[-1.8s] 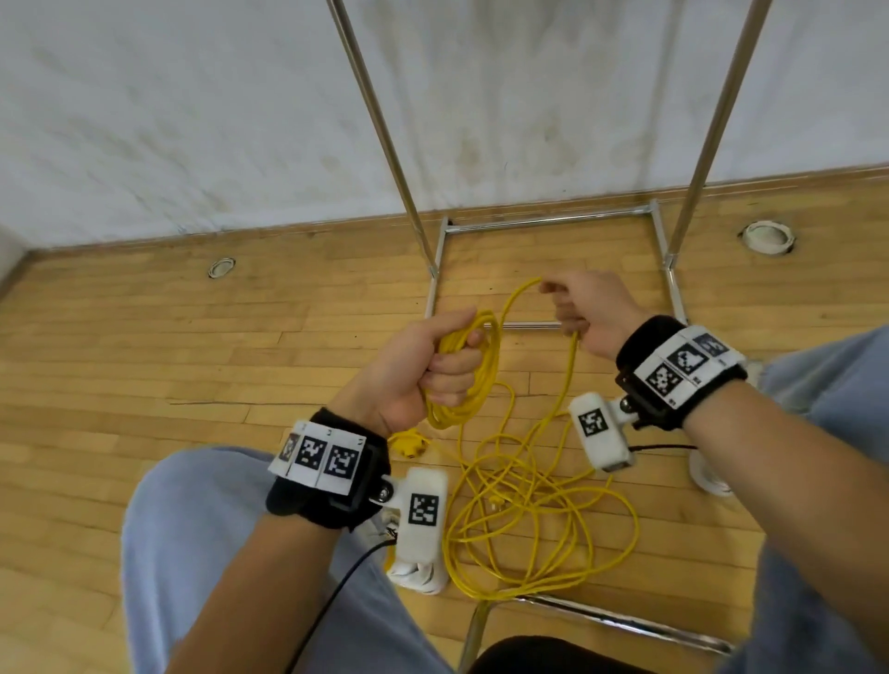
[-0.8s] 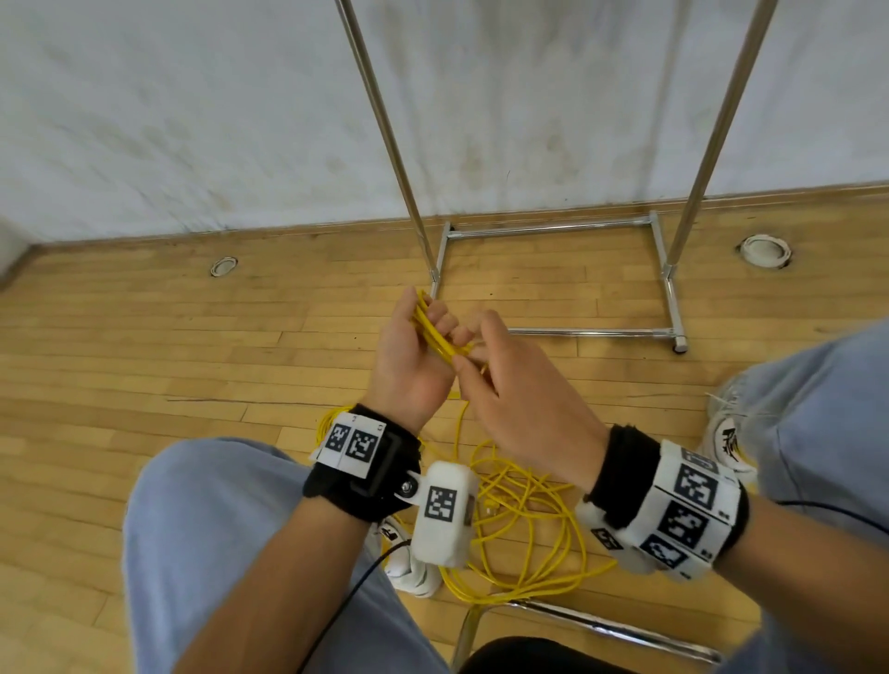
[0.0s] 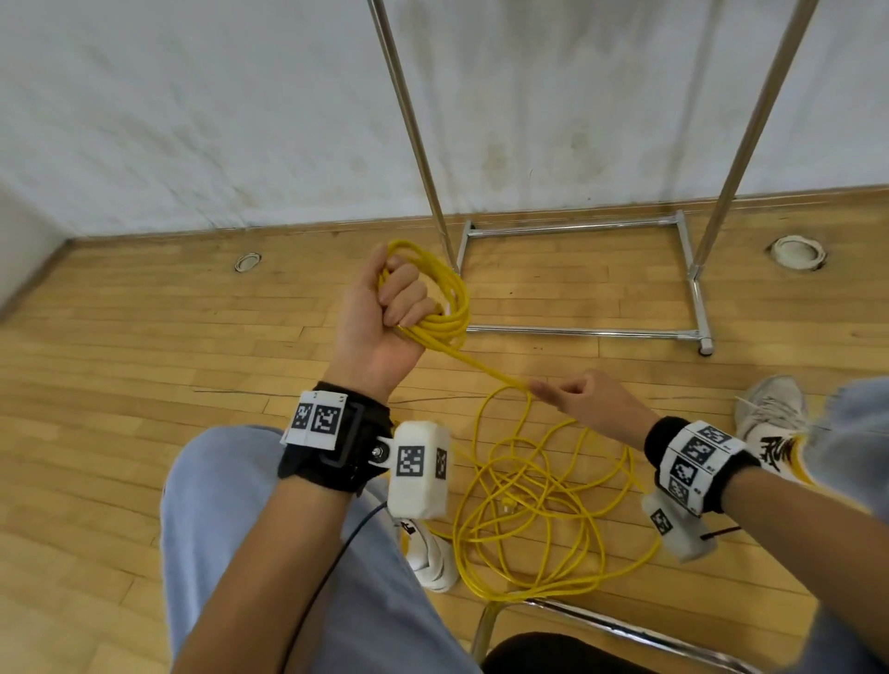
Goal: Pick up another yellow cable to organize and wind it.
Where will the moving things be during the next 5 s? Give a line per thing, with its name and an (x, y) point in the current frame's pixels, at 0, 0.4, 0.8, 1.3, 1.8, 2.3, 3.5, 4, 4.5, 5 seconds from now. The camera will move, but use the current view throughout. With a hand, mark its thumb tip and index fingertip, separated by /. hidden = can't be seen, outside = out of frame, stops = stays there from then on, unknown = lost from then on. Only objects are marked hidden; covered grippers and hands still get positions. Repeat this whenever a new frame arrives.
long yellow cable: (442, 329) (500, 370) (493, 412) (520, 419) (485, 359) (464, 351) (517, 427) (479, 375) (472, 351) (470, 378)
left hand: (396, 249)/(397, 271) (491, 291)/(486, 320) (542, 326)/(522, 353) (491, 311)/(546, 334) (468, 323)/(497, 339) (418, 263)/(421, 295) (503, 328)/(522, 359) (459, 314)/(487, 334) (424, 271)/(430, 293) (471, 292)/(466, 316)
right hand: (529, 384)/(581, 406) (553, 320)/(590, 330) (528, 273)/(518, 309) (501, 334)/(502, 325) (489, 379)/(480, 357) (493, 398)/(535, 438) (518, 313)/(510, 307) (491, 407)/(467, 346) (503, 397)/(536, 443) (545, 376)/(610, 392)

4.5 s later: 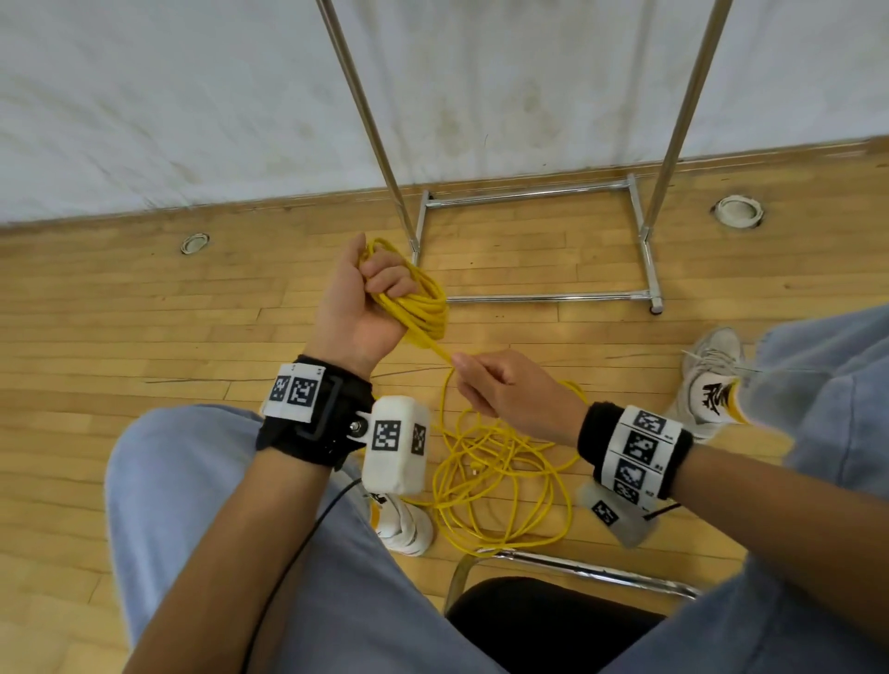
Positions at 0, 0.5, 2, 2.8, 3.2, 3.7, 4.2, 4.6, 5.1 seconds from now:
long yellow cable: (421, 314) (422, 342) (467, 392) (372, 303) (429, 351) (477, 372) (472, 380) (447, 330) (457, 315)
left hand: (369, 235)/(374, 257) (415, 253)/(410, 277) (447, 299)/(469, 322) (317, 231)/(314, 256) (418, 253)/(413, 277) (457, 259)/(479, 313) (462, 301)/(490, 301) (417, 270)/(445, 308) (442, 266)/(449, 284)
right hand: (453, 357)/(489, 400) (497, 336)/(560, 348) (457, 329)/(449, 309) (441, 371)/(474, 415) (491, 319)/(548, 331) (478, 249)/(488, 285) (440, 297)/(442, 290) (451, 335)/(443, 312) (468, 339)/(472, 322)

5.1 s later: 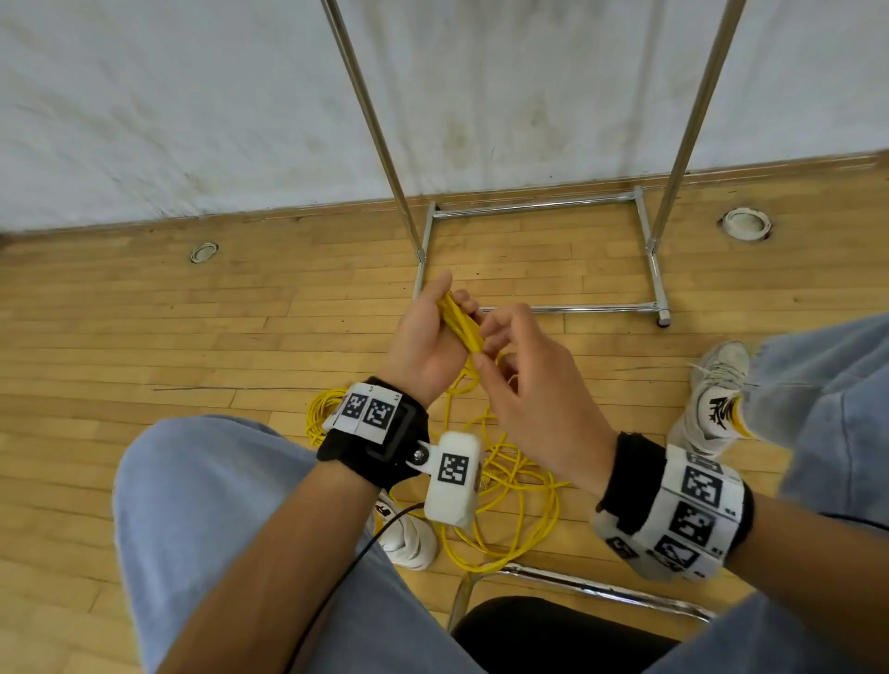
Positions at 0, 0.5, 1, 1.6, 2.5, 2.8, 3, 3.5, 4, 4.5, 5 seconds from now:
long yellow cable: (464, 329) (418, 302) (442, 391) (466, 343) (395, 320) (429, 368) (454, 394) (494, 420) (518, 424) (442, 320) (437, 328)
left hand: (450, 280)/(456, 299) (365, 229)/(363, 253) (447, 310)/(441, 325) (468, 309)/(492, 330) (349, 240)/(351, 258) (414, 271)/(418, 289) (460, 309)/(457, 325) (517, 343)/(514, 370) (523, 355)/(523, 371) (447, 307)/(452, 316) (408, 269)/(396, 290)
right hand: (476, 355)/(479, 338) (493, 374)/(531, 418) (513, 284)/(520, 303) (451, 341)/(458, 309) (491, 393)/(534, 428) (498, 329)/(546, 343) (513, 295)/(515, 307) (478, 309)/(505, 320) (470, 296)/(500, 318) (436, 330)/(454, 332) (453, 350)/(469, 376)

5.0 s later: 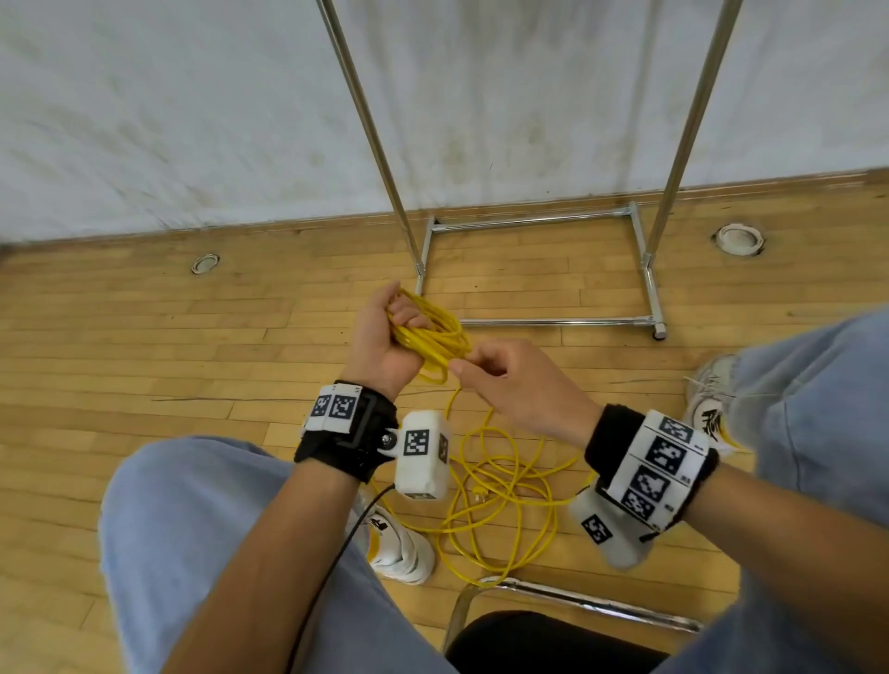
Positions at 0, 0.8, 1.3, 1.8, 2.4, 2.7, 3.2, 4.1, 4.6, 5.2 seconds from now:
long yellow cable: (435, 342) (455, 402) (496, 417) (457, 374) (435, 316) (424, 272) (469, 348) (497, 347) (504, 368) (424, 298)
left hand: (407, 283)/(395, 305) (454, 320)/(455, 335) (479, 312)/(509, 356) (434, 323)/(458, 346) (415, 246)/(402, 264) (383, 209)/(360, 234) (458, 266)/(431, 270) (475, 275)/(486, 291) unknown
right hand: (450, 363)/(467, 389) (517, 337)/(572, 347) (463, 313)/(476, 338) (431, 371)/(440, 361) (463, 310)/(493, 347) (472, 317)/(510, 347) (490, 252)/(512, 259) (473, 268)/(464, 238) (425, 281)/(421, 267) (457, 316)/(458, 337)

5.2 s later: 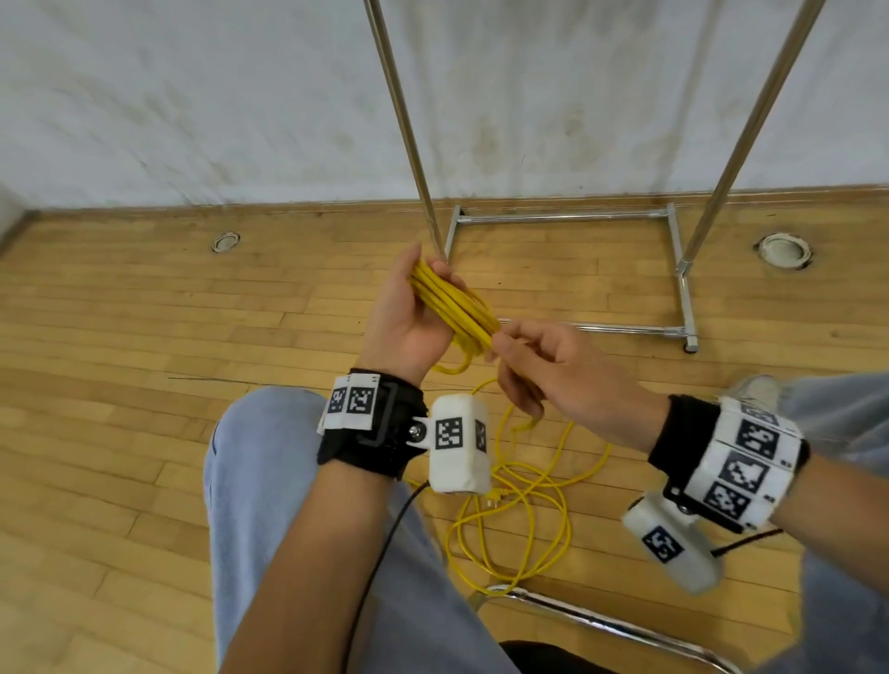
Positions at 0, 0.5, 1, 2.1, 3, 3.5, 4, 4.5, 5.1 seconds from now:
long yellow cable: (460, 313) (464, 378) (467, 430) (436, 357) (499, 454) (514, 430) (443, 372) (431, 380) (475, 440)
left hand: (427, 245)/(437, 264) (445, 279)/(456, 297) (477, 365)/(461, 371) (387, 289)/(395, 301) (525, 386)/(512, 399) (468, 330)/(518, 373) (401, 306)/(433, 342) (402, 304)/(391, 313) (491, 360)/(487, 379)
right hand: (496, 337)/(495, 358) (534, 385)/(576, 419) (490, 321)/(549, 307) (470, 384)/(509, 420) (538, 291)/(567, 319) (463, 310)/(484, 312) (465, 381)/(464, 388) (522, 411)/(545, 439) (542, 300)/(552, 339)

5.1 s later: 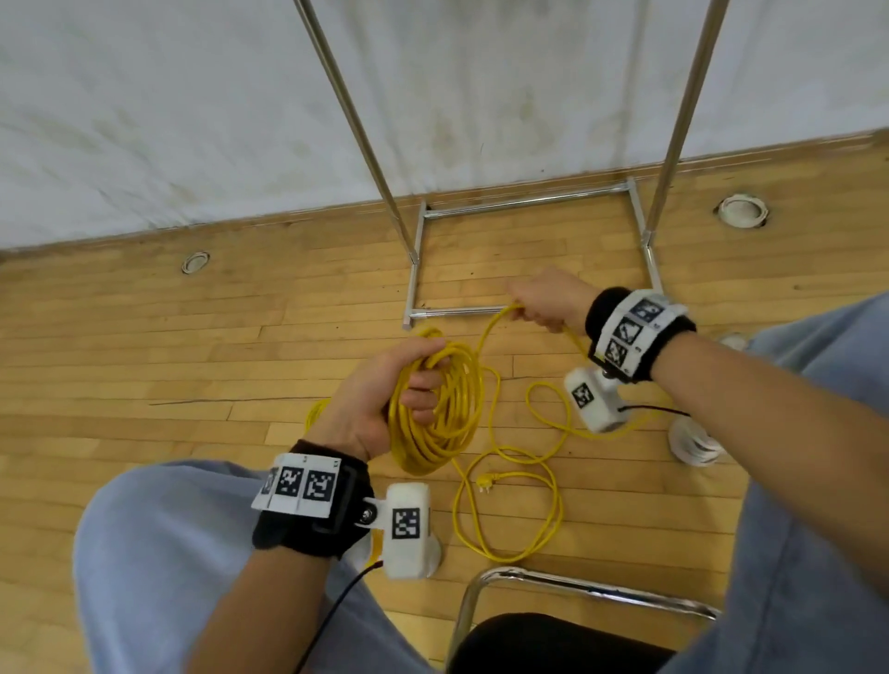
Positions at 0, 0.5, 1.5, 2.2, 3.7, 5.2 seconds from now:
long yellow cable: (444, 424) (459, 408) (403, 367) (460, 429) (380, 359) (393, 361)
left hand: (447, 342)/(446, 361) (413, 311)/(468, 335) (363, 294)/(366, 303) (474, 362)/(470, 369) (316, 285)/(326, 298) (398, 319)/(389, 342)
right hand: (500, 281)/(513, 317) (397, 321)/(411, 303) (519, 379)/(568, 401) (444, 300)/(456, 317) (500, 375)/(544, 414) (399, 378)/(410, 371)

